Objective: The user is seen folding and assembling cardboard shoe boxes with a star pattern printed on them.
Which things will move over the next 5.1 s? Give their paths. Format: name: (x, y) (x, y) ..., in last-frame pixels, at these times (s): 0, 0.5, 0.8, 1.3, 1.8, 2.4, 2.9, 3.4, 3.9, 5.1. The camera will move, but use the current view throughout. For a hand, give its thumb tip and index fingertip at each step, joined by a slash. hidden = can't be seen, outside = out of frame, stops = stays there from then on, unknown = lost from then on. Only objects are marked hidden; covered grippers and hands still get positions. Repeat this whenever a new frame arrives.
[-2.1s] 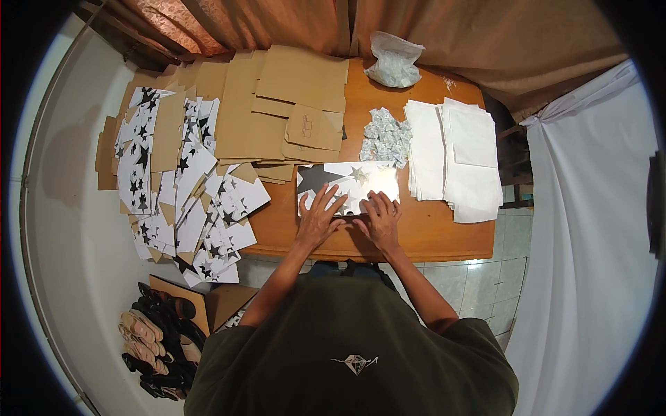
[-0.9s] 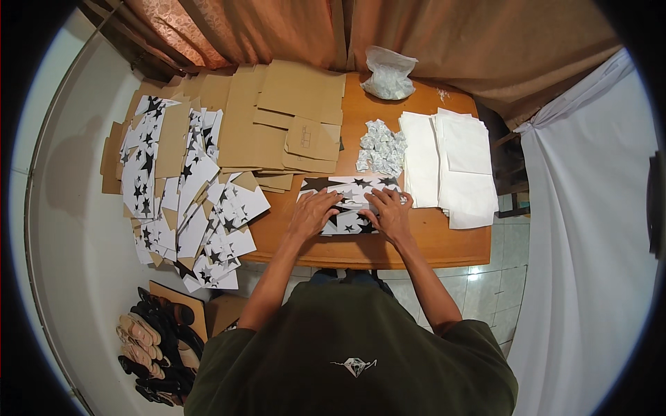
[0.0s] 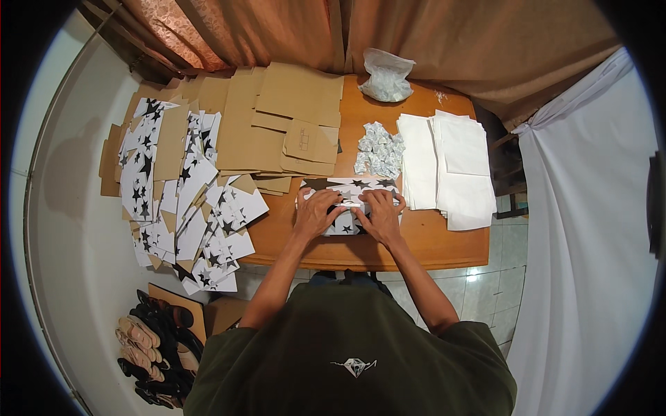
left hand: (344, 209)/(340, 199) (345, 208)/(341, 198) (347, 211)/(341, 198) (348, 208)/(342, 196) (346, 205)/(342, 199) (342, 223)/(341, 218) (340, 234)/(330, 197) (334, 232)/(330, 202) (312, 210)/(294, 191) (324, 223)/(328, 208)
right hand: (354, 210)/(363, 199) (357, 210)/(356, 202) (358, 210)/(353, 203) (357, 207)/(353, 202) (358, 204)/(362, 201) (358, 224)/(358, 217) (363, 231)/(372, 203) (361, 230)/(374, 202) (378, 216)/(410, 193) (380, 223)/(384, 209)

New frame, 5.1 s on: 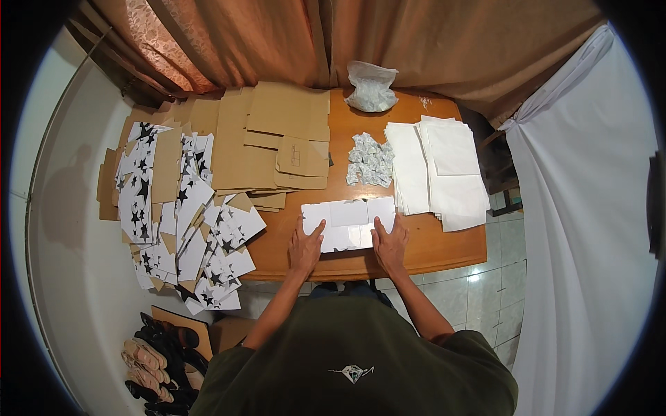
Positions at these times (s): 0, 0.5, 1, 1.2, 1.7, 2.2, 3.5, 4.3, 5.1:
star-patterned shoe box: (349, 225) (348, 201) (348, 211) (350, 218) (346, 217) (349, 222) stops
white wrapping paper sheet: (456, 151) (456, 151) (456, 151) (456, 151) (456, 151) (456, 151) (456, 151) (455, 161) (474, 141)
left hand: (320, 236)/(322, 221) (308, 221)/(288, 204) (311, 236)/(297, 223) (312, 238)/(300, 228) (309, 233)/(310, 219) (375, 220)/(373, 208) (431, 177)/(421, 172) (438, 170)/(435, 159) (450, 140)/(439, 130)
right hand: (375, 231)/(377, 217) (389, 216)/(402, 207) (382, 229)/(399, 214) (387, 228)/(400, 220) (379, 231)/(391, 217) (404, 228)/(422, 218) (464, 183)/(469, 175) (457, 184)/(465, 173) (480, 154)/(477, 150)

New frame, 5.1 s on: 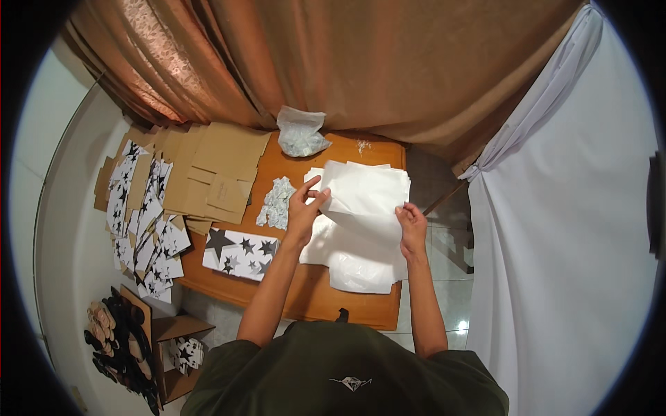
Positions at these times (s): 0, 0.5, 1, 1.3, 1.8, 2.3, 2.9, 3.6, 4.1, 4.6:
white wrapping paper sheet: (364, 196) (288, 213) (240, 235) (246, 246) (248, 249) (250, 245) (254, 243) (260, 234) (246, 243) (253, 244)
left hand: (328, 194)/(324, 182) (256, 215)/(260, 209) (225, 252)/(221, 244) (225, 258)/(223, 251) (213, 261)/(213, 258) (216, 260)/(215, 259) (217, 255)/(214, 254) (218, 248)/(216, 243) (197, 234)/(210, 231) (218, 245)/(219, 245)
right hand: (395, 210)/(398, 204) (344, 243)/(345, 232) (305, 246)/(310, 238) (296, 253)/(301, 248) (302, 259)/(308, 255) (302, 254)/(309, 252) (305, 251)/(309, 255) (314, 244)/(317, 242) (315, 240)/(313, 237) (310, 251)/(314, 244)

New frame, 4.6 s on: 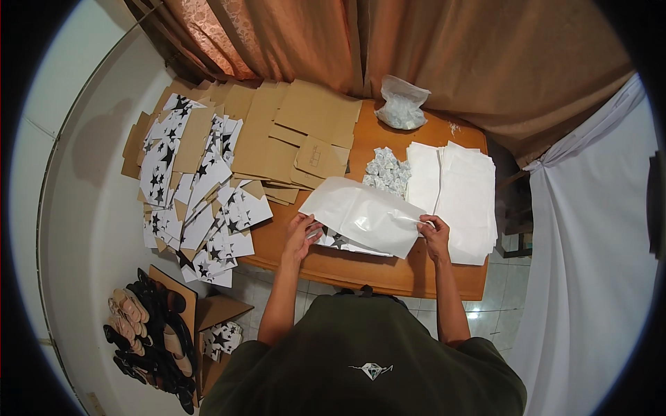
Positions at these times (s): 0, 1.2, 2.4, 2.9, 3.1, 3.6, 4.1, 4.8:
star-patterned shoe box: (343, 241) (343, 241) (343, 241) (343, 241) (343, 241) (353, 225) (347, 210) (330, 195)
white wrapping paper sheet: (363, 216) (419, 217) (472, 205) (466, 202) stops
left hand: (312, 217)/(312, 217) (368, 202)/(368, 197) (454, 200)/(435, 178) (403, 216)/(393, 206) (354, 221)/(347, 213) (312, 236)/(303, 231) (310, 217)/(300, 209) (305, 203)/(277, 198)
right hand: (419, 225)/(422, 218) (457, 226)/(464, 217) (480, 234)/(486, 226) (427, 230)/(432, 216) (398, 230)/(401, 216) (389, 234)/(403, 221) (391, 217)/(401, 208) (373, 228)/(395, 203)

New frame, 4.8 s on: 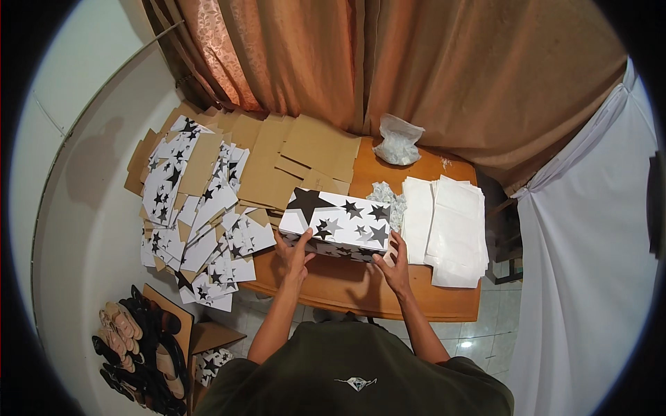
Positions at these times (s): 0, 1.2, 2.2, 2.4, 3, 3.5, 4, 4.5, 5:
star-patterned shoe box: (335, 225) (318, 226) (142, 385) (130, 403) hidden hidden hidden hidden hidden
left hand: (311, 232)/(282, 226) (287, 260)/(261, 250) (168, 413)/outside outside unknown
right hand: (374, 255)/(394, 233) (367, 237)/(377, 215) (175, 348)/(154, 331) (154, 368)/(131, 351) unknown

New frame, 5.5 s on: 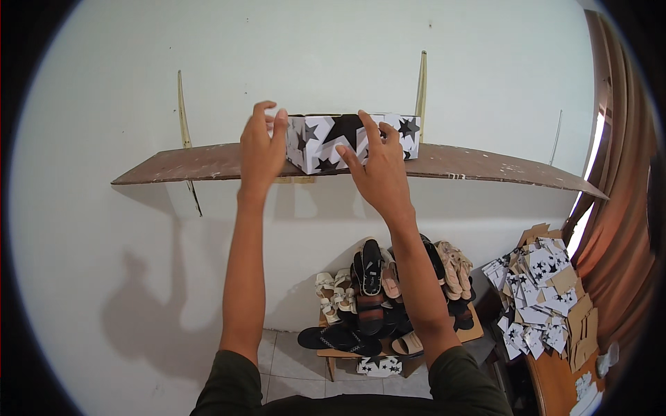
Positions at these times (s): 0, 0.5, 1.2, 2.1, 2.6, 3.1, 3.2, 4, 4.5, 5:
left hand: (292, 114)/(276, 102) (316, 124)/(301, 112) (331, 136)/(330, 109) (355, 157)/(347, 140) (353, 161)/(348, 141) (333, 238)/(325, 206) (337, 275)/(334, 244) (511, 386)/(515, 374) (544, 372)/(544, 366) (562, 338)/(560, 337)
right hand: (340, 147)/(363, 114) (322, 156)/(359, 107) (366, 149)/(378, 105) (372, 153)/(377, 131) (375, 152)/(378, 133) (385, 232)/(407, 199) (399, 268)/(423, 236) outside (554, 408)/(561, 404) (573, 374)/(577, 372)

